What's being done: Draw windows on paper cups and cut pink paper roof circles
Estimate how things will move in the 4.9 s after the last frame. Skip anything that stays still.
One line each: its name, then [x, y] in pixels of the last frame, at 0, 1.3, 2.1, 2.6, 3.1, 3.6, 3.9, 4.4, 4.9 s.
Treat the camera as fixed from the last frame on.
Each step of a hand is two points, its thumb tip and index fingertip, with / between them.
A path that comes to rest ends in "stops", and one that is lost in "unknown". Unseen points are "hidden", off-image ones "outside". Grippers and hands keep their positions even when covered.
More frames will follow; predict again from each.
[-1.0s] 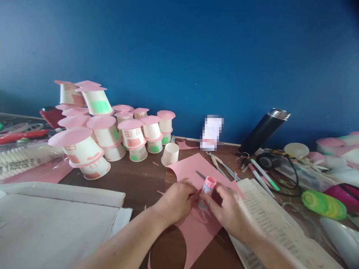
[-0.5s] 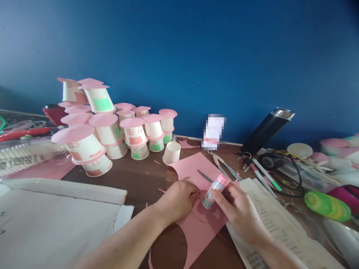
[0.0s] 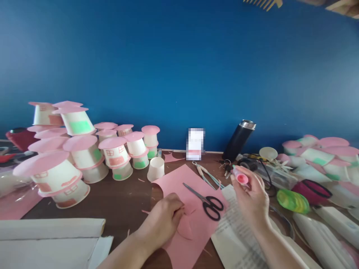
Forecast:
glue stick with pink base: [240, 176] [265, 202] stops
pink paper roof circle: [186, 223] [190, 195] [195, 196] stops
left hand: [182, 207]/[185, 219] [186, 207]/[194, 198] [186, 194]/[184, 199] [188, 196]/[182, 205] [188, 196]/[183, 206] [189, 199]/[184, 208] [190, 199]/[184, 210] [192, 202]/[187, 210] [196, 206]/[188, 210]
right hand: [234, 176]/[235, 168] [197, 196]/[200, 214] [201, 198]/[204, 212] [201, 198]/[203, 210] [199, 198]/[203, 208] [199, 199]/[201, 208] stops

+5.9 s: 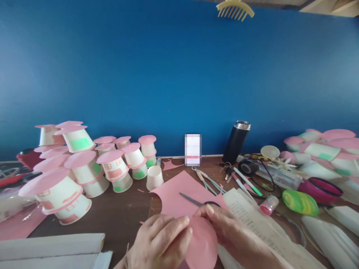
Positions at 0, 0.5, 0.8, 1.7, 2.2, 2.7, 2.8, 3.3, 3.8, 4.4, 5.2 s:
pink paper roof circle: [201, 242] [196, 222] [195, 220] [188, 213] [199, 213] [196, 210] [195, 210] [194, 209] [194, 209] [195, 209] [198, 214]
left hand: [182, 230]/[192, 230] [170, 204]/[174, 191] [178, 207]/[183, 205] [178, 202]/[180, 212] [190, 212]/[189, 218] [197, 220]/[195, 221] [200, 224]/[195, 223] [199, 223]/[193, 231] [198, 221]/[194, 228] [199, 222]/[196, 225] [196, 225]/[185, 231]
right hand: [205, 207]/[200, 220] [198, 217]/[197, 212] [200, 218]/[196, 211] [197, 217]/[192, 205] [194, 214]/[195, 198] [200, 209]/[199, 195] [200, 210]/[198, 195] [198, 211]/[195, 197] [197, 212]/[194, 199] [197, 213]/[195, 204] [207, 183]/[204, 177]

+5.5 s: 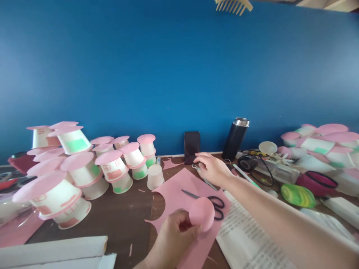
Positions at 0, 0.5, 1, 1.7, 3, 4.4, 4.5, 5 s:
pink paper roof circle: [202, 214] [202, 219] [202, 218] [194, 204] [199, 203] [194, 206] [191, 203] [135, 174]
left hand: [198, 227]/[191, 230] [200, 229]/[193, 231] [201, 227]/[194, 231] [199, 218]/[196, 219] [193, 210]/[193, 226] [199, 218]/[198, 222] [196, 213]/[193, 219] [144, 181]/[142, 185]
right hand: [200, 164]/[194, 164] [194, 153]/[193, 149] [207, 166]/[204, 164] [201, 206]/[195, 198] [202, 206]/[199, 200] [202, 204]/[197, 198] [204, 204]/[199, 196] [200, 206]/[197, 202]

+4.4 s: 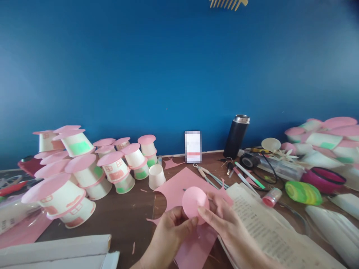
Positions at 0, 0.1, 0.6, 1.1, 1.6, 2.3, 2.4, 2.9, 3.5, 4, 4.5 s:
pink paper roof circle: [195, 204] [192, 201] [136, 173] [138, 170] [140, 216] stops
plain white paper cup: [156, 177] [156, 177] [156, 177] [156, 177] [156, 177] [156, 177] [157, 177] [157, 173] [176, 198] [186, 201] [190, 203]
left hand: [200, 216]/[198, 220] [196, 211]/[194, 217] [144, 180]/[143, 184] [139, 180]/[136, 187] [126, 194]/[117, 208] [159, 182]/[148, 164] [160, 179]/[150, 161] [160, 174]/[150, 157] [180, 205]/[161, 183] [187, 210]/[172, 187] [186, 214]/[177, 190]
right hand: [202, 202]/[197, 196] [204, 202]/[199, 194] [200, 204]/[198, 200] [196, 209]/[195, 210] [198, 208]/[196, 210] [203, 212]/[198, 212] [203, 214]/[198, 213] [200, 213]/[195, 216] [201, 216]/[195, 219] unknown

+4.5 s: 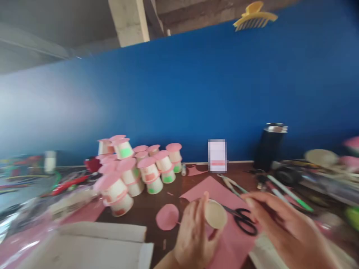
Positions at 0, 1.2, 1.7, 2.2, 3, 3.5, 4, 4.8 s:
plain white paper cup: [215, 214] [208, 211] [196, 202] [186, 194] [202, 204] stops
white and pink marker: [279, 195] [280, 184] [262, 196] [236, 214] [245, 203] [240, 206] [235, 209] [235, 209]
pink marker cap: hidden [271, 176] [256, 180] [236, 187] [222, 211] [221, 216] [218, 222] [218, 222]
left hand: [213, 223]/[203, 197] [211, 213]/[197, 190] unknown

